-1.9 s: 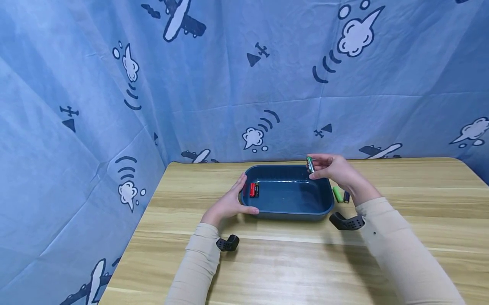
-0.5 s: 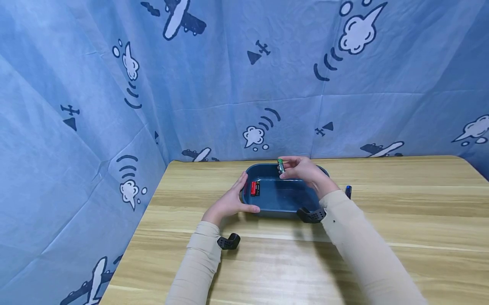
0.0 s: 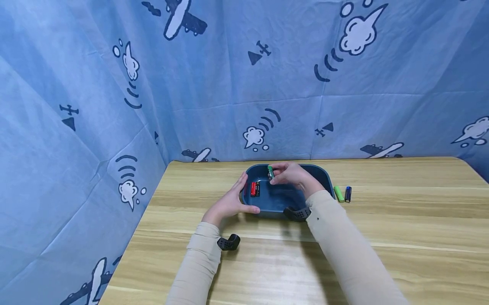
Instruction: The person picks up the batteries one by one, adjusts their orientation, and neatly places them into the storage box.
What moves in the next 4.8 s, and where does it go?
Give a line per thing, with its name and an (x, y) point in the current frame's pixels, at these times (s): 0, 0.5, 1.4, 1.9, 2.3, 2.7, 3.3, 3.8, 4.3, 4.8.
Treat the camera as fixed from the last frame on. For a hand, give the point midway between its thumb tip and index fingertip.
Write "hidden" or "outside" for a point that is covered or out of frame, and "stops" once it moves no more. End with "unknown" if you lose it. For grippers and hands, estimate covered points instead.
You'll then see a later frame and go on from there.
black and green battery: (270, 173) (265, 182) (262, 187) stops
right hand: (278, 174) (272, 184) (269, 189) (268, 189) (268, 188) (274, 178) (349, 166) (355, 187) (352, 194) (352, 195)

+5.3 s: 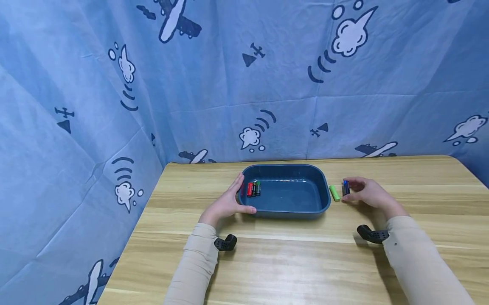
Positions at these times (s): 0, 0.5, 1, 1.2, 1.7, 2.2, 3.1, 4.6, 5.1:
blue and black battery: (346, 187) (344, 176) (334, 167) (330, 166) (322, 163) (309, 163) (291, 165) (272, 167) (268, 177)
right hand: (350, 188) (348, 177) (337, 167) (334, 166) (326, 163) (315, 163) (297, 165) (279, 169) (274, 178)

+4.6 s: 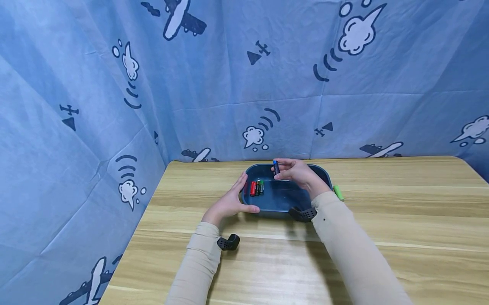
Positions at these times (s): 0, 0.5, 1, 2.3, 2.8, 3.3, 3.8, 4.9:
blue and black battery: (276, 167) (271, 177) (269, 183) (265, 186) (266, 186) stops
right hand: (282, 168) (278, 177) (275, 184) (272, 189) (271, 187) (293, 157) (342, 183) (344, 193)

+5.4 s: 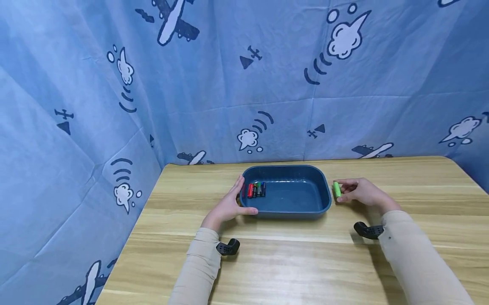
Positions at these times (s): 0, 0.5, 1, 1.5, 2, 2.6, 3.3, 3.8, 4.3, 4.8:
light green battery: (337, 189) (343, 184) (334, 167) (321, 162) (309, 162) (294, 162) (280, 169) (273, 177) (271, 184) (270, 187)
right hand: (344, 190) (348, 186) (340, 169) (328, 164) (316, 163) (300, 163) (287, 170) (281, 179) (278, 189) (277, 189)

